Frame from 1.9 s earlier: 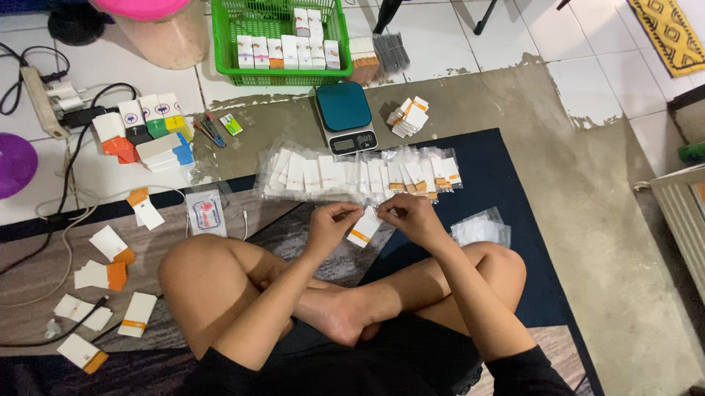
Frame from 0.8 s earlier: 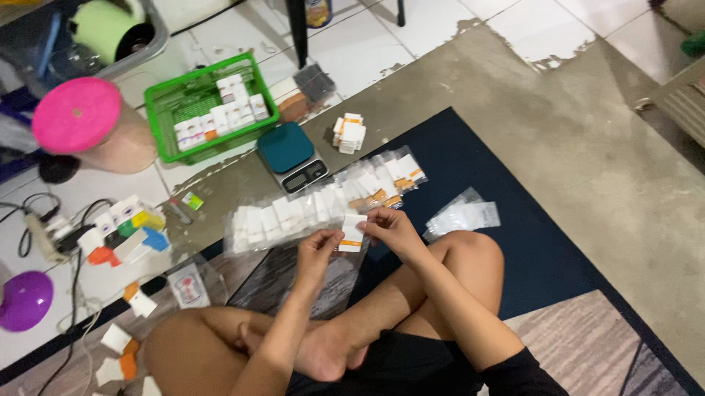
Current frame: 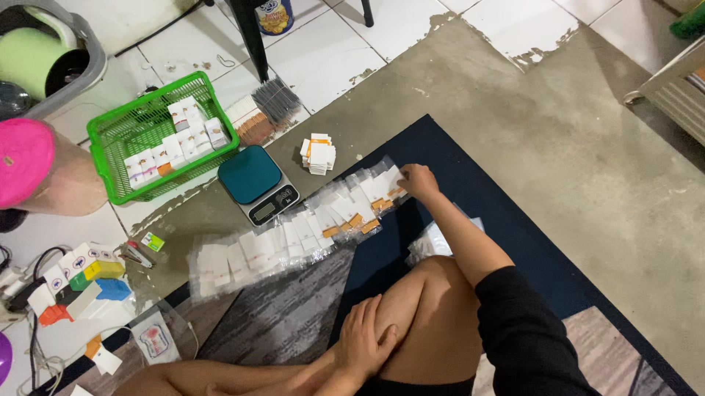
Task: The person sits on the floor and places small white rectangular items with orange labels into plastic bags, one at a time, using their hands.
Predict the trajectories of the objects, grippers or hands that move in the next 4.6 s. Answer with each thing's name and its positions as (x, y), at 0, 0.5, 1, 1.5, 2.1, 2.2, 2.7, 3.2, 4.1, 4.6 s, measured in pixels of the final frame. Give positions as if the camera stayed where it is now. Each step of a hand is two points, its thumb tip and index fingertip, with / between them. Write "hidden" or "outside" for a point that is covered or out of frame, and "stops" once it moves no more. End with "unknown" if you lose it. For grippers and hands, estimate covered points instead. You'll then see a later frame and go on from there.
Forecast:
white card packet with orange band: (390, 183) (379, 193) (388, 188) stops
small clear plastic bag: hidden hidden (456, 225) (464, 233) (362, 262) (335, 270) (283, 316) (248, 309) (187, 308) (199, 290)
white card packet with orange band: hidden hidden hidden hidden hidden hidden hidden hidden (312, 152) (323, 143)
left hand: (393, 327)/(379, 296) (397, 326)/(383, 295) (395, 325)/(383, 296) (394, 328)/(383, 299) (360, 288)/(358, 269) (333, 285)/(337, 280) (244, 322)/(251, 317) (206, 304)/(217, 296) (161, 304)/(168, 297) (181, 294)/(182, 289)
right hand: (401, 183)/(400, 176) (393, 189)/(393, 184) (444, 214)/(457, 208) (469, 238)/(468, 238) (373, 263)/(376, 279) (348, 275)/(348, 291) (302, 290)/(304, 288) (266, 285)/(264, 282) (321, 158)/(322, 153) (317, 153)/(338, 143)

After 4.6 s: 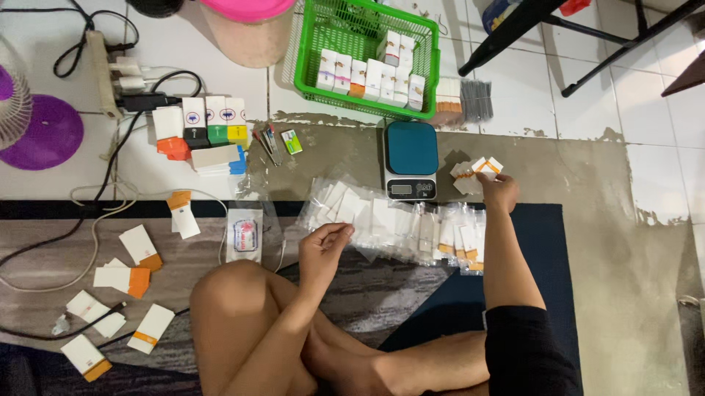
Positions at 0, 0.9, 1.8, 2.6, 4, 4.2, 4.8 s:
small clear plastic bag: (370, 239) (371, 242) (372, 255) (375, 294) (397, 314) (405, 316) (408, 325)
white card packet with orange band: (489, 169) (492, 169) (455, 234) (380, 279) (414, 298) (411, 308) (406, 326)
left hand: (351, 230)/(351, 225) (353, 231)/(353, 228) (363, 233)/(358, 233) (374, 267)/(373, 265) (402, 298)/(401, 292) (400, 291)/(400, 289) (415, 309)/(409, 288)
right hand: (479, 174)/(499, 177) (483, 174)/(503, 174) (453, 235)/(457, 234) (387, 288)/(390, 281) (426, 289)/(434, 277) (422, 298)/(426, 294) (419, 316)/(420, 307)

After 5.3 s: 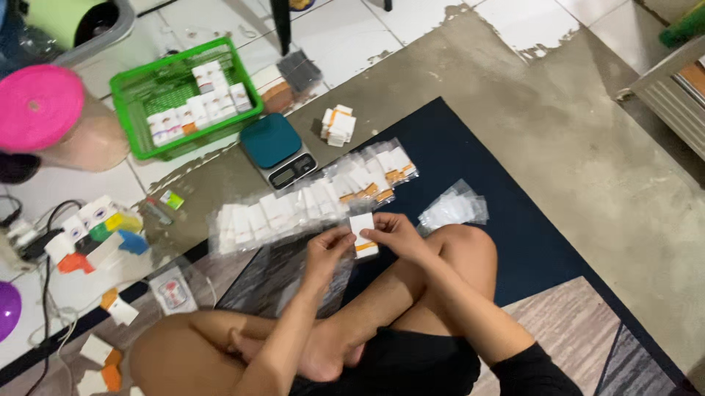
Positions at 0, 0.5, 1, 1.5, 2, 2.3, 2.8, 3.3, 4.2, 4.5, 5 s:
small clear plastic bag: (363, 234) (429, 150) (414, 155) stops
white card packet with orange band: (363, 235) (433, 153) (414, 157) stops
small clear plastic bag: hidden hidden hidden (467, 208) (477, 191) (391, 227) (326, 295) (305, 302) (283, 271) (255, 275) (177, 272)
left hand: (359, 234)/(354, 230) (402, 287)/(391, 261) (401, 283)/(391, 259) (400, 286)/(391, 263) (382, 270)/(385, 262) (383, 248)/(379, 234) (314, 282)/(316, 286) (289, 280)/(293, 295) (264, 262)/(272, 259) (226, 258)/(232, 256) (165, 268)/(167, 266)
right hand: (359, 232)/(359, 227) (431, 151)/(434, 145) (438, 154)/(442, 146) (466, 214)/(470, 216) (490, 197)/(483, 200) (407, 225)/(401, 234) (333, 291)/(334, 285) (311, 288)/(313, 290) (292, 254)/(298, 263) (256, 255)/(257, 258) (211, 215)/(214, 213)

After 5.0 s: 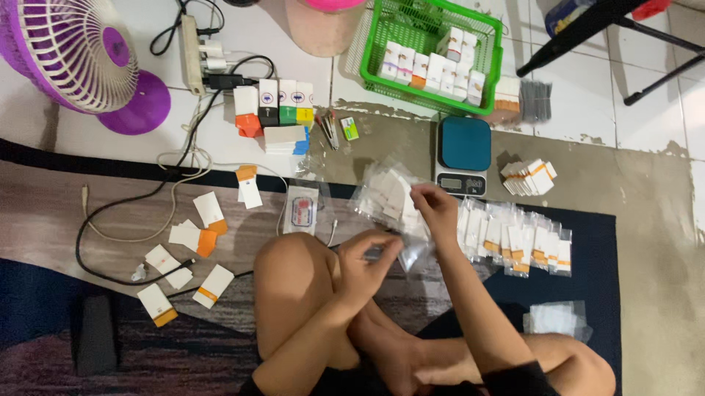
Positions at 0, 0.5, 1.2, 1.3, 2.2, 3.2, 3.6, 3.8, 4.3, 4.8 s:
small clear plastic bag: (410, 251) (411, 253) (414, 244) (415, 246) (422, 248) (416, 264) (414, 266) (416, 266) (440, 273) (436, 283)
white card packet with orange band: hidden hidden hidden (541, 178) (535, 177) (429, 269) (424, 266) (423, 266) (470, 271) (455, 279)
left hand: (400, 238)/(401, 237) (399, 243)/(399, 241) (399, 235)/(402, 240) (401, 238)/(403, 240) (413, 239)/(412, 239) (410, 243)/(410, 243) (410, 246)/(409, 245) (411, 246)/(410, 245) (429, 261)/(427, 259) (438, 273)/(437, 269)
right hand: (411, 192)/(413, 191) (451, 137)/(449, 133) (562, 170)/(558, 166) (544, 182)/(552, 175) (528, 181)/(542, 177) (432, 277)/(433, 268) (430, 274)/(432, 270) (429, 274)/(431, 269) (473, 281)/(476, 276) (469, 284)/(466, 282)

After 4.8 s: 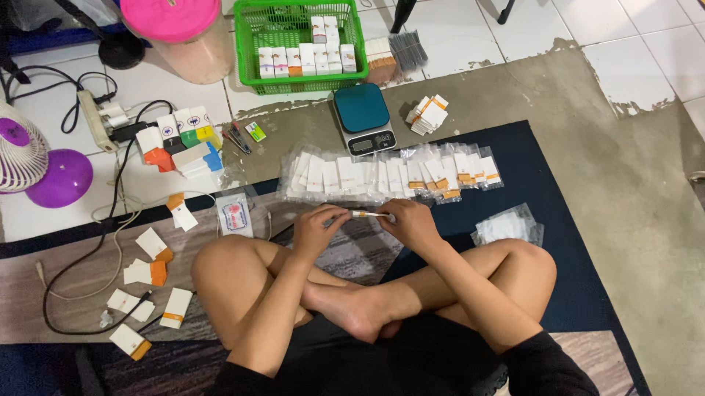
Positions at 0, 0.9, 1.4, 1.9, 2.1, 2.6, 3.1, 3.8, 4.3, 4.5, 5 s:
small clear plastic bag: (352, 223) (363, 230) (366, 244) (408, 252) (414, 256) (429, 255) (486, 204) (487, 167) stops
white card packet with orange band: (369, 215) (365, 226) (366, 245) (406, 254) (413, 258) (427, 257) (486, 204) (488, 170) stops
small clear plastic bag: hidden hidden hidden hidden hidden hidden hidden hidden (518, 222) (517, 224) (537, 207)
left hand: (347, 213)/(348, 211) (356, 224)/(354, 219) (373, 217)/(371, 213) (398, 247)/(396, 238) (405, 247)/(399, 239) (414, 247)/(408, 241) (459, 212)/(452, 199) (463, 287)/(455, 251) (462, 287)/(458, 253) (460, 288)/(455, 255) (441, 252)/(443, 245)
right hand: (382, 214)/(379, 213) (374, 215)/(376, 211) (377, 234)/(377, 230) (419, 251)/(406, 225) (426, 253)/(417, 236) (437, 246)/(430, 233) (478, 206)/(482, 197) (490, 175)/(491, 167) (522, 223)/(537, 224) (522, 233)/(528, 239) (546, 219)/(539, 220)

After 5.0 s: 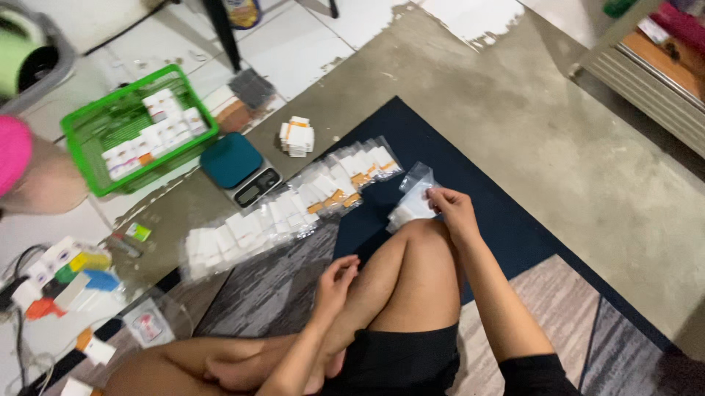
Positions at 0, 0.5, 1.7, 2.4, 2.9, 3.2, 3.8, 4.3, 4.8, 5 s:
small clear plastic bag: (418, 183) (320, 270) (283, 317) (280, 295) (266, 268) (261, 260) (250, 258) (250, 254) (228, 251) (231, 270)
white card packet with orange band: hidden hidden hidden hidden hidden (296, 132) (291, 127) (288, 124) (249, 225) (235, 254)
left hand: (354, 266)/(356, 257) (308, 274)/(310, 271) (265, 300)/(261, 326) (255, 290)/(260, 284) (236, 260)/(240, 260) (241, 248)/(243, 250) (241, 247)/(249, 249) (241, 252)/(249, 253) (218, 255)/(217, 256) (217, 268)/(217, 268)
right hand: (430, 190)/(425, 193) (353, 247)/(328, 246) (288, 303)/(294, 311) (288, 283)/(288, 287) (266, 245)/(265, 242) (314, 146)/(319, 144) (299, 133)/(311, 129) (295, 130)/(306, 127) (263, 227)/(264, 220) (252, 253)/(250, 246)

